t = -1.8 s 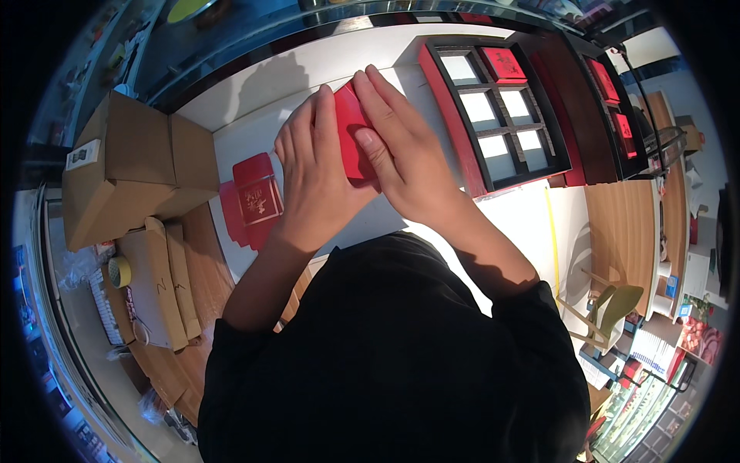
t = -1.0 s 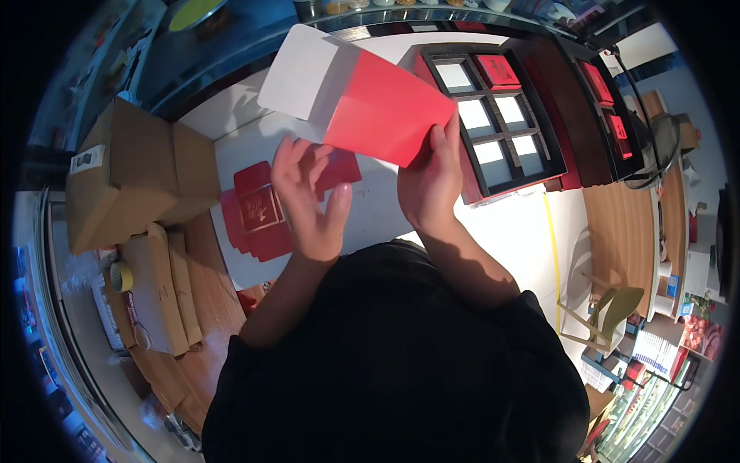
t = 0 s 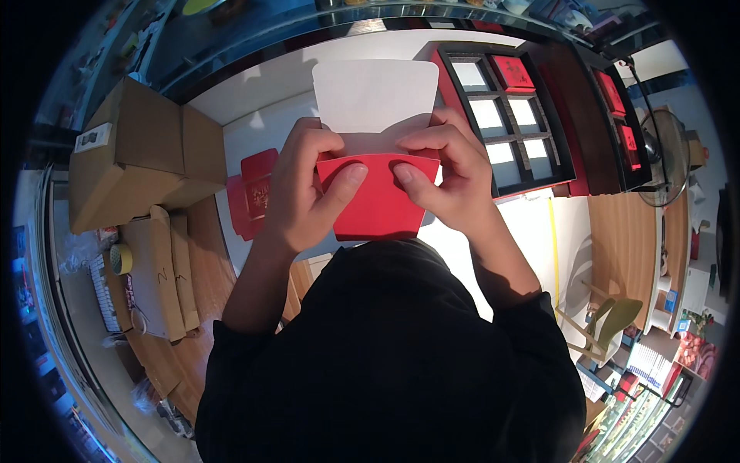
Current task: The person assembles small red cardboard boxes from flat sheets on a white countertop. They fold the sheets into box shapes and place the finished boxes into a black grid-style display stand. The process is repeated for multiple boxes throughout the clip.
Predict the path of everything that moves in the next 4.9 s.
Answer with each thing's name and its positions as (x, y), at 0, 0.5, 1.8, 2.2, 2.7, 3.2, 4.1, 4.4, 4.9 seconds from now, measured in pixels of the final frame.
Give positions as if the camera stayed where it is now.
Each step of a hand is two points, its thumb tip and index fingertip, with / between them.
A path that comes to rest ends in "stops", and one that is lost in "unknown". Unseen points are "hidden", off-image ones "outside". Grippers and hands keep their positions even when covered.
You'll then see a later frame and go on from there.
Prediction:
small red cardboard box: (377, 188) (371, 187) (370, 171) (371, 163) (371, 167) (385, 132) stops
left hand: (360, 170)/(340, 148) (359, 182)/(340, 150) (353, 182)/(327, 122) (358, 172)/(337, 107) (358, 170)/(345, 110) (395, 179)/(353, 93) (389, 177)/(350, 89) stops
right hand: (394, 171)/(404, 143) (410, 171)/(437, 92) (397, 194)/(416, 110) (396, 193)/(395, 131) (374, 184)/(383, 123) (404, 137)/(413, 94) (390, 135)/(405, 66) (375, 150)/(398, 71) (375, 181)/(403, 86)

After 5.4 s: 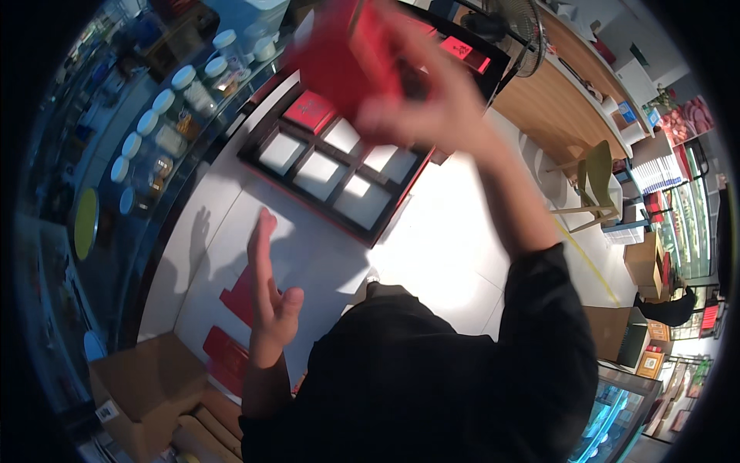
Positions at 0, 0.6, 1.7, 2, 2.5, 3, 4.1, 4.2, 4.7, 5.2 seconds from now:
small red cardboard box: (347, 60) (392, 32) (378, 37) (381, 38) (378, 36) (386, 34) (377, 48) (378, 49) (380, 46) (388, 49)
left hand: (299, 289)/(264, 218) (313, 256)/(299, 230) (332, 256)/(324, 235) (333, 257)/(323, 238) (317, 148)/(318, 123) (364, 20)/(359, 16) (359, 33)/(351, 33) (359, 35)/(352, 35) (371, 40)/(354, 29) (377, 48)/(364, 38)
right hand: (363, 129)/(373, 18) (381, 49)/(381, 16) (371, 56)/(374, 23) (412, 64)/(375, 26) (387, 64)/(378, 29) (394, 54)/(384, 29) (403, 66)/(373, 40) (402, 64)/(375, 38) (398, 70)/(384, 39) (388, 70)/(389, 42)

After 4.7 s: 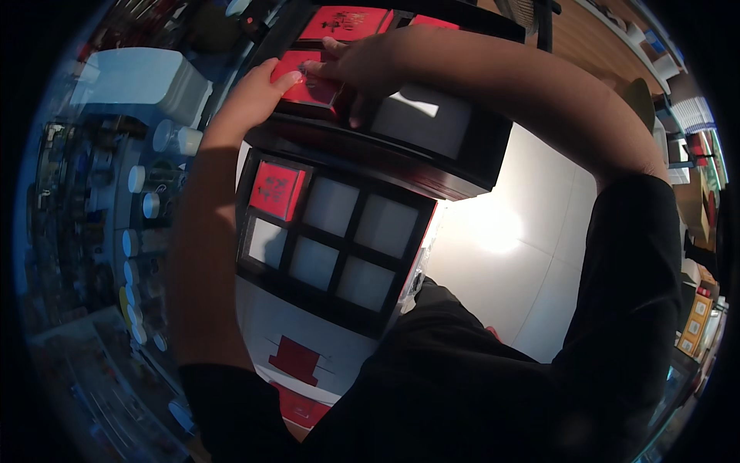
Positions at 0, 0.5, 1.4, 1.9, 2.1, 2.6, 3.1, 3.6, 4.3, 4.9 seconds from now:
small red cardboard box: (296, 360) (296, 360) (296, 360) (299, 350) (300, 355) (285, 421) (293, 453) outside (269, 461) outside
left hand: (296, 73)/(275, 60) (308, 82)/(290, 68) (290, 374)/(276, 370) (307, 368)/(302, 364) (303, 372)/(300, 364) (288, 419)/(264, 418) (279, 444)/(265, 444) (268, 457)/(251, 457) (230, 444)/(218, 430) (328, 343)/(337, 328)
right hand: (346, 111)/(311, 67) (331, 122)/(321, 66) (292, 86)/(260, 65) (310, 338)/(314, 321) (300, 361)/(306, 345) (303, 421)/(289, 409) outside/(281, 424) outside/(270, 443) outside/(259, 445) outside

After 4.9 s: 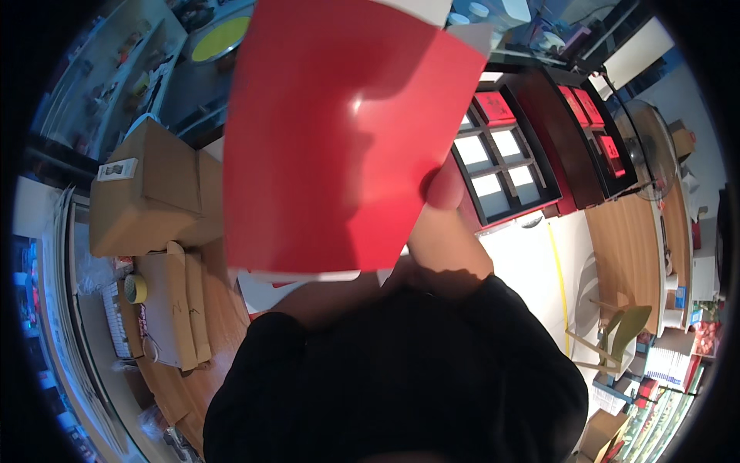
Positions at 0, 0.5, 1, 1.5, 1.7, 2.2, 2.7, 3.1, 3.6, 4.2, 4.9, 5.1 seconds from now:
small red cardboard box: (341, 139) (374, 206) (354, 216) (349, 226) (344, 230) (340, 227) (347, 236) (351, 227) (358, 218) (358, 198) (358, 184) (358, 181)
left hand: (397, 213)/(403, 215) (329, 210)/(309, 136) (332, 206)/(323, 175) (334, 218)/(320, 195) (330, 220)/(318, 201) (326, 214)/(311, 182) (327, 230)/(314, 203) (339, 242)/(322, 201) (351, 224)/(336, 181) (364, 201)/(337, 149) (382, 221)/(337, 145) (388, 219)/(330, 141)
right hand: (380, 231)/(280, 150) (415, 263)/(367, 198) (379, 222)/(379, 177) (370, 227)/(375, 194) (369, 228)/(383, 156) (365, 217)/(385, 141) (373, 238)/(372, 190) (380, 235)/(375, 207) (370, 231)/(369, 174) (369, 197)/(378, 152) (363, 197)/(363, 156) (366, 179)/(365, 131)

